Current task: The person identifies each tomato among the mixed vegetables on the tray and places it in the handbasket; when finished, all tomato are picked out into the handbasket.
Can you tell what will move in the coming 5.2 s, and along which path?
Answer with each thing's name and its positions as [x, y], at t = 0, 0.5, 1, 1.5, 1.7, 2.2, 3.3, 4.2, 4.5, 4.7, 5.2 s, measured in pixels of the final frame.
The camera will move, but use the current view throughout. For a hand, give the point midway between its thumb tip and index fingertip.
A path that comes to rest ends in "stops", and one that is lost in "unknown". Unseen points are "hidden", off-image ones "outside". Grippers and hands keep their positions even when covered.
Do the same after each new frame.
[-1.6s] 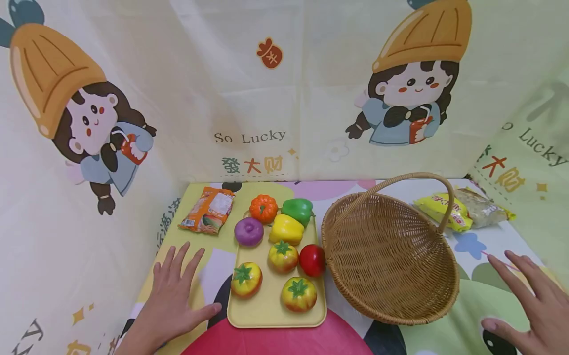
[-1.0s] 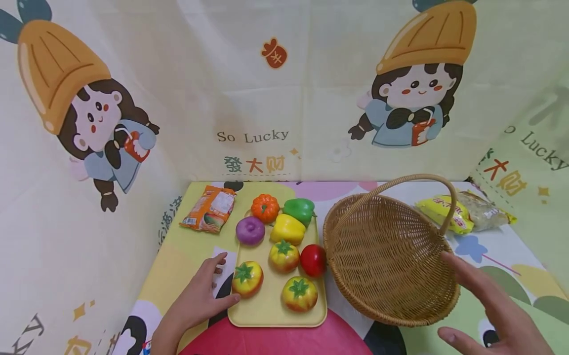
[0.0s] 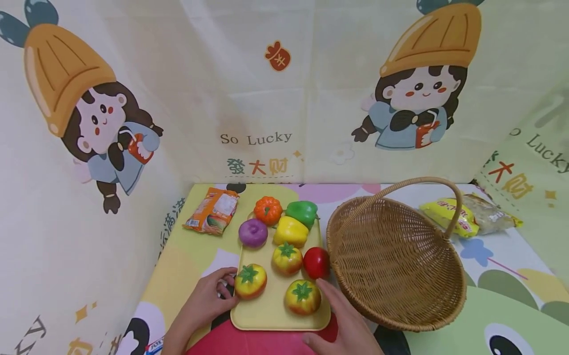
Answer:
yellow-red tomato with green top: [302, 297] [302, 297] [301, 297] [301, 298] [300, 299] [301, 304] [372, 263] [364, 237] [361, 241] [360, 243] [360, 246]
right hand: [308, 309] [303, 302] [301, 298] [300, 299] [300, 300] [301, 303] [374, 263] [366, 236] [363, 240] [362, 244] [362, 246]

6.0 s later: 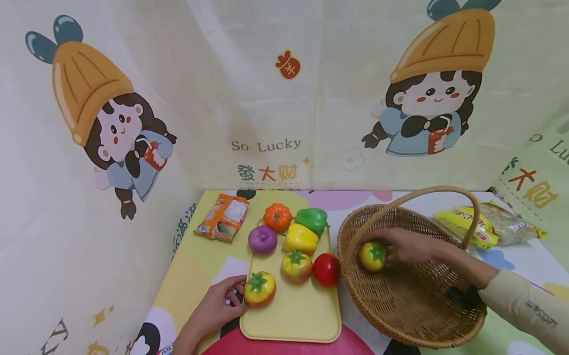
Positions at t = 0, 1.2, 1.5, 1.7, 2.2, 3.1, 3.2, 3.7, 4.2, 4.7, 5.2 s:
right hand: [376, 254] [381, 254] [381, 246] [391, 250] [383, 297] [264, 296] [257, 295] [247, 288] [249, 288] [251, 291] [253, 291]

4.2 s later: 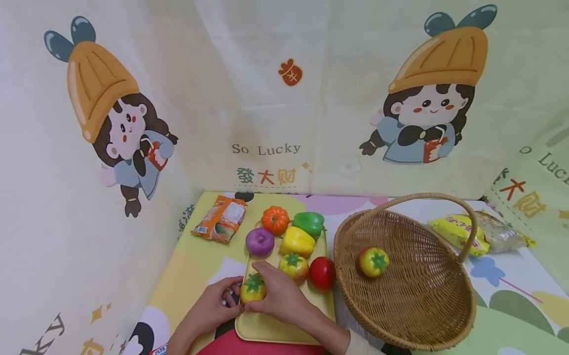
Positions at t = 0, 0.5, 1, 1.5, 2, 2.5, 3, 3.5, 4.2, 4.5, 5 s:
yellow-red tomato with green top: [254, 289] [255, 290] [255, 290] [252, 293] [273, 297] [314, 290] [362, 289] [379, 269] [369, 279] [368, 283] [364, 285]
right hand: [246, 289] [248, 292] [250, 292] [248, 295] [266, 298] [308, 290] [357, 288] [378, 269] [367, 283] [364, 290] [363, 293]

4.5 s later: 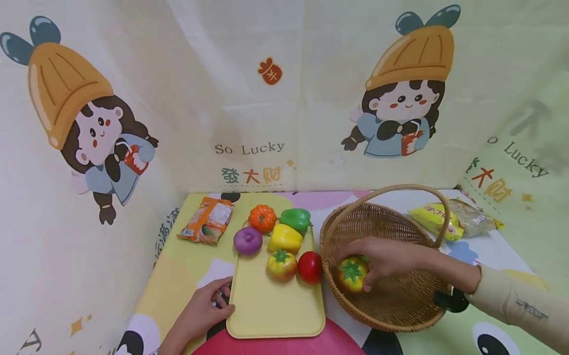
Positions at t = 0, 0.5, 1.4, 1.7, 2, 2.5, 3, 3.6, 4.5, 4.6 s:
right hand: [351, 280] [350, 284] [351, 281] [354, 282] [355, 282] [355, 282] [354, 279] [349, 251] [276, 282] [275, 279]

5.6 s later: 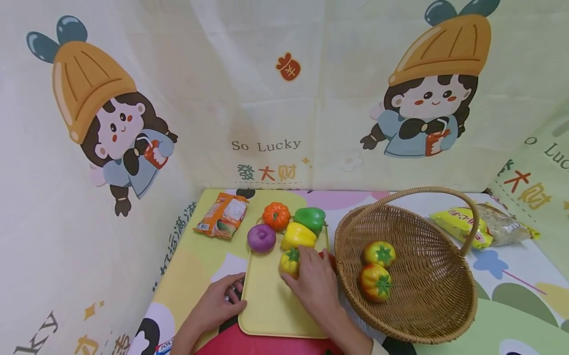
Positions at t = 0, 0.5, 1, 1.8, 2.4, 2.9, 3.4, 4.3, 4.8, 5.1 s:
yellow-red tomato with green top: [293, 262] [293, 262] [292, 261] [286, 264] [281, 267] [287, 276] [328, 294] [370, 265] [361, 254] [360, 252]
right hand: [290, 265] [291, 266] [291, 264] [287, 265] [280, 270] [285, 281] [329, 298] [370, 268] [363, 257] [362, 254]

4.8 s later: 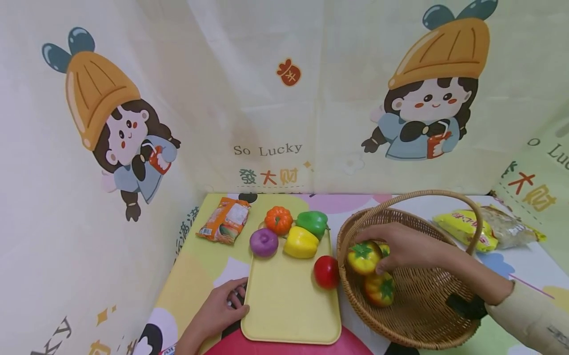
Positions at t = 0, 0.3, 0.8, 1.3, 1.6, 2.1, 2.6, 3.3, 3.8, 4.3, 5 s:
smooth red tomato: [326, 271] [326, 271] [326, 271] [326, 271] [326, 271] [326, 271] [326, 271] [326, 271] [326, 271] [325, 259] [321, 257]
right hand: [365, 260] [365, 257] [363, 257] [361, 255] [360, 256] [358, 248] [359, 257] [315, 318] [322, 306] [322, 288] [321, 289]

